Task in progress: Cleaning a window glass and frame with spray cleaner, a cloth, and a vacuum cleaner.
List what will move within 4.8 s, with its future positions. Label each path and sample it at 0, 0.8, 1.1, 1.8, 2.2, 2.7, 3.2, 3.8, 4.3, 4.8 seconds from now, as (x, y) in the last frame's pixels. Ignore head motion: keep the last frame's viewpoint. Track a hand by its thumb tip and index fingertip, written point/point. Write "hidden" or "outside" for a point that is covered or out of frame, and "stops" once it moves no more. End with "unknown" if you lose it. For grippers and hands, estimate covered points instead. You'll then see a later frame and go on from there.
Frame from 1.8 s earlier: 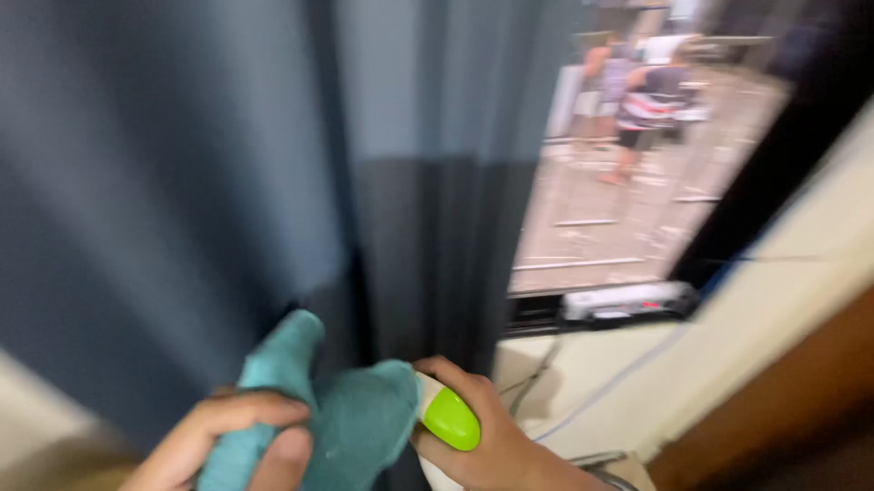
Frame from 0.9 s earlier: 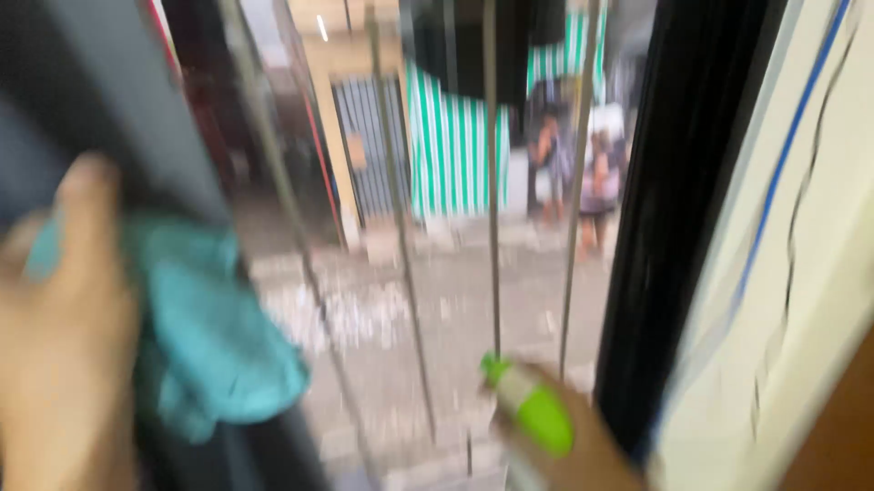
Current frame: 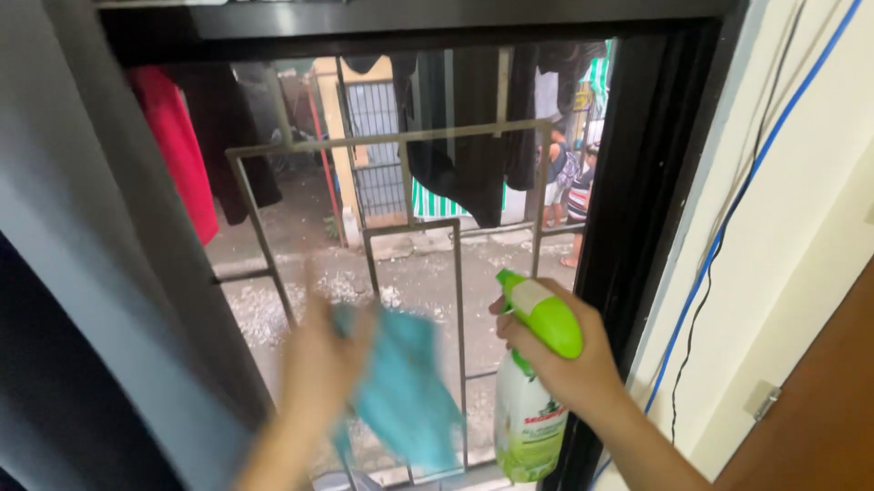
teal microfiber cloth: (400, 382) (310, 333) (388, 376) (408, 388) (441, 411) (452, 423) (413, 469) outside outside outside
green and white spray bottle: (533, 389) (569, 350) (565, 363) (597, 373) (620, 396) (579, 462) outside outside outside outside
blue-gray curtain: (96, 300) outside stops
left hand: (371, 310)/(310, 260) (337, 218)/(310, 186) (397, 316)/(381, 286) (417, 331)/(405, 310) (453, 365)/(443, 342) (448, 383)/(449, 370) (409, 416)/(400, 410) (420, 468)/(416, 458) (434, 480)/(429, 469) outside/(429, 469)
right hand: (504, 327)/(499, 301) (531, 271)/(528, 260) (526, 291)/(521, 276) (560, 299)/(563, 288) (594, 323)/(595, 304) (541, 392)/(544, 376) (510, 472)/(512, 444) outside/(545, 470) (589, 481)/(597, 476) outside/(535, 457)

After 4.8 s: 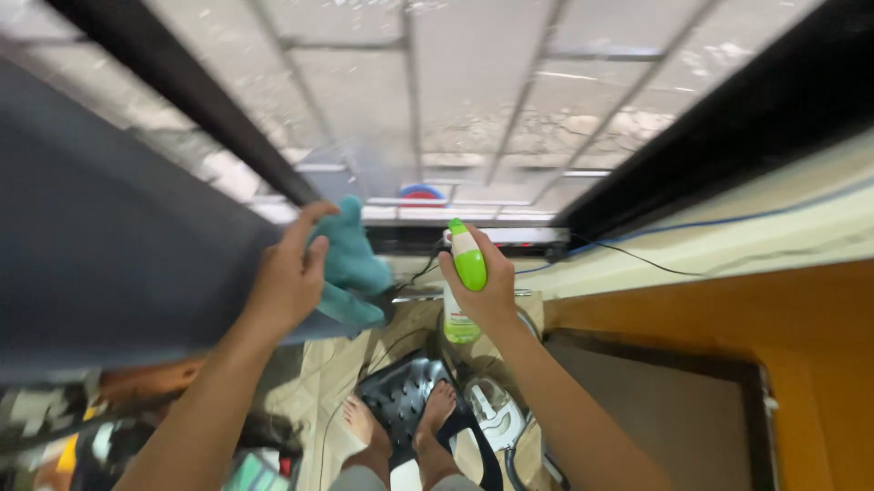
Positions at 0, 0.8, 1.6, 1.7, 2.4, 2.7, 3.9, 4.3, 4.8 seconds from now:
teal microfiber cloth: (348, 262) (323, 292) (221, 335) (220, 357) (129, 435) (87, 460) (261, 390) (412, 322) (536, 258)
green and white spray bottle: (463, 284) (354, 277) (204, 381) (164, 407) outside outside hidden hidden hidden
blue-gray curtain: (123, 239) (123, 239) (123, 239) (123, 239) (123, 239) (123, 239) (123, 239) (123, 239) (275, 204)
left hand: (324, 238)/(330, 209) (346, 249)/(340, 231) (194, 353)/(196, 322) (163, 390)/(157, 360) outside outside (213, 369)/(210, 351) (396, 279)/(397, 264) (559, 187)/(556, 169)
right hand: (442, 255)/(455, 225) (332, 277)/(319, 221) (224, 344)/(213, 319) (215, 355)/(215, 338) (104, 411)/(108, 402) (59, 437)/(62, 424) (312, 369)/(317, 352) (453, 351)/(455, 335) (599, 231)/(579, 202)

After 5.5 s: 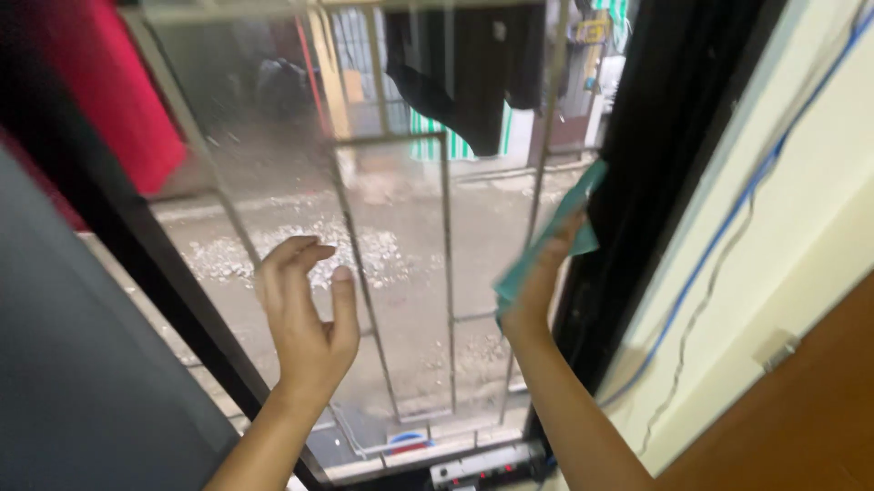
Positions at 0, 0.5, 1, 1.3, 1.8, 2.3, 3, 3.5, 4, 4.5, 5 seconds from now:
teal microfiber cloth: (550, 243) (489, 181) (281, 106) (299, 211) (292, 190) (325, 116) (596, 125) (263, 116) (246, 139) (282, 138) (230, 126)
blue-gray curtain: (82, 355) outside outside outside stops
left hand: (345, 271)/(329, 252) (152, 276)/(120, 239) (186, 280)/(167, 240) (195, 272)/(176, 232) (191, 241)/(163, 185) (213, 245)/(177, 182) (221, 224)/(181, 164) (195, 238)/(164, 177) (195, 237)/(158, 177) (178, 239)/(148, 184) (196, 234)/(191, 202)
right hand: (564, 246)/(561, 219) (439, 181)/(488, 142) (211, 154)/(162, 86) (251, 260)/(232, 221) (254, 234)/(220, 188) (280, 177)/(249, 99) (532, 113)/(594, 56) (199, 149)/(183, 72) (185, 175)/(158, 118) (227, 164)/(190, 95) (187, 149)/(151, 115)

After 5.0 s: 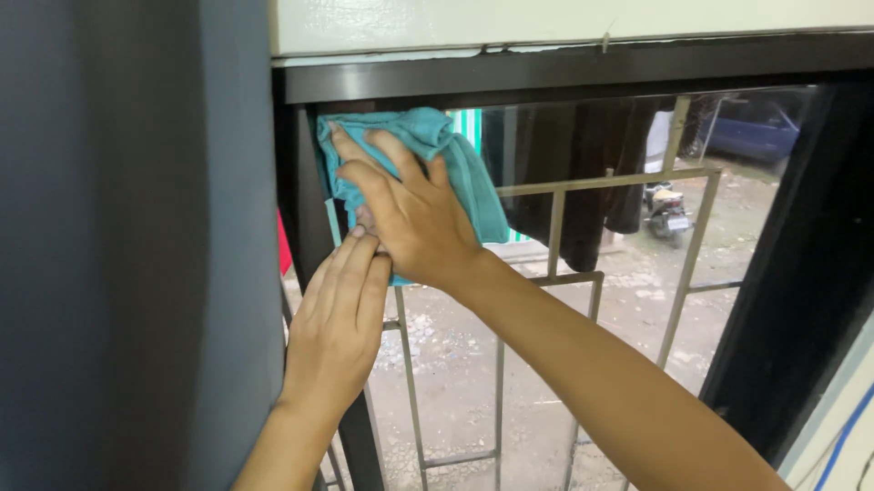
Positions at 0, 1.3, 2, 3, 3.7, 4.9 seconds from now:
teal microfiber cloth: (410, 180) (731, 152) (573, 162) (757, 183) (757, 190) (690, 190)
left hand: (377, 284)/(382, 251) (374, 282)/(379, 244) (480, 253)/(476, 211) (505, 260)/(498, 218) (529, 256)/(518, 227) (541, 258)/(556, 213)
right hand: (363, 204)/(348, 173) (647, 151)/(705, 85) (500, 211)/(498, 142) (698, 177)/(785, 127) (682, 179)/(788, 129) (614, 187)/(706, 130)

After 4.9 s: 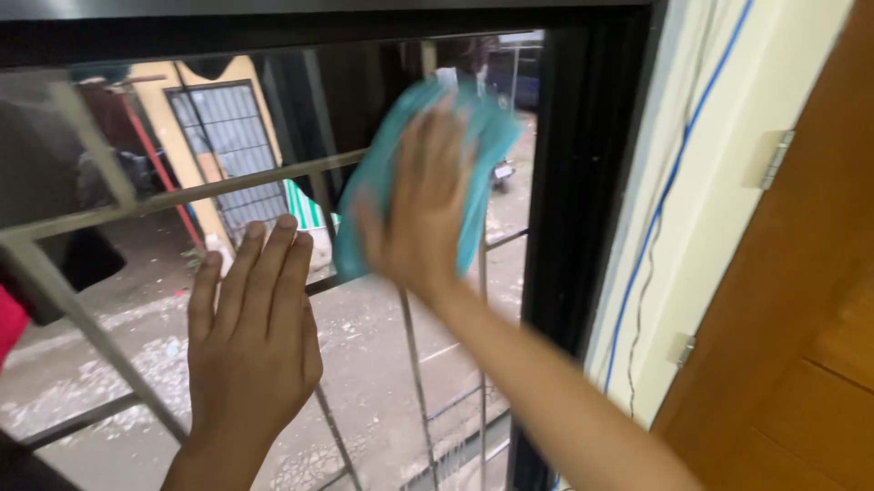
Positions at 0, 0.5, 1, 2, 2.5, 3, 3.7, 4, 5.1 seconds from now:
teal microfiber cloth: (426, 177) (428, 222) (427, 265) (191, 402) (383, 301) (83, 309) (230, 438) (186, 289) (392, 472)
left hand: (298, 298)/(295, 242) (94, 388)/(67, 339) outside outside outside outside outside/(35, 457) outside/(19, 456) (127, 487)/(81, 442)
right hand: (360, 190)/(418, 117) (365, 227)/(426, 170) (374, 283)/(412, 221) outside/(83, 431) (337, 325)/(350, 269) (0, 364)/outside (202, 482)/(135, 488) (124, 332)/(72, 264) outside

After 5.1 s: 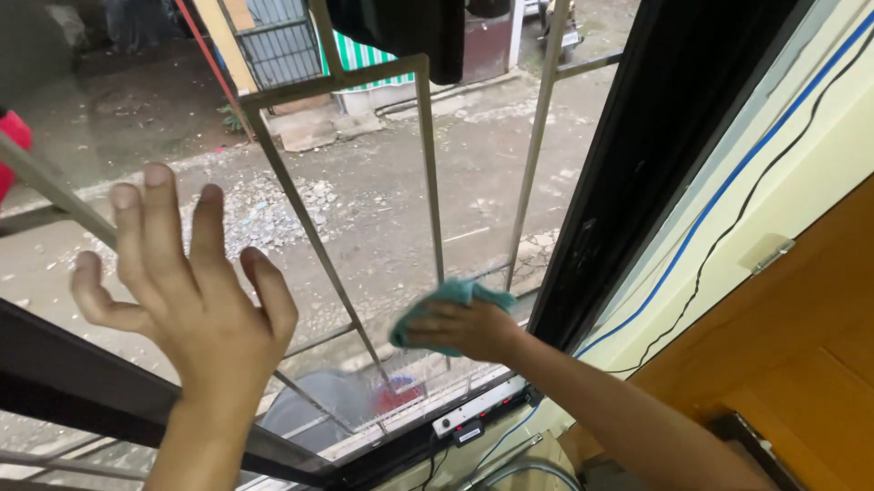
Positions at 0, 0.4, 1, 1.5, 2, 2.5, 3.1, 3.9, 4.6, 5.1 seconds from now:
teal microfiber cloth: (451, 314) (516, 116) (511, 299) (557, 200) (532, 206) (587, 226) (528, 399) (606, 452) (658, 368) (674, 412)
left hand: (243, 250)/(205, 195) (369, 240)/(363, 185) (375, 246)/(366, 189) (368, 258)/(361, 202) (377, 256)/(373, 200) (354, 274)/(326, 208) (486, 352)/(490, 327) (589, 356)/(568, 359) (612, 279)/(598, 288) (626, 373)/(598, 346)
right hand: (444, 342)/(408, 341) (483, 104)/(540, 28) (489, 289)/(538, 271) (508, 205)/(565, 164) (501, 193)/(565, 163) (560, 241)/(579, 205) (572, 372)/(534, 358) (671, 422)/(592, 415) (719, 380)/(701, 378) (757, 418)/(718, 401)

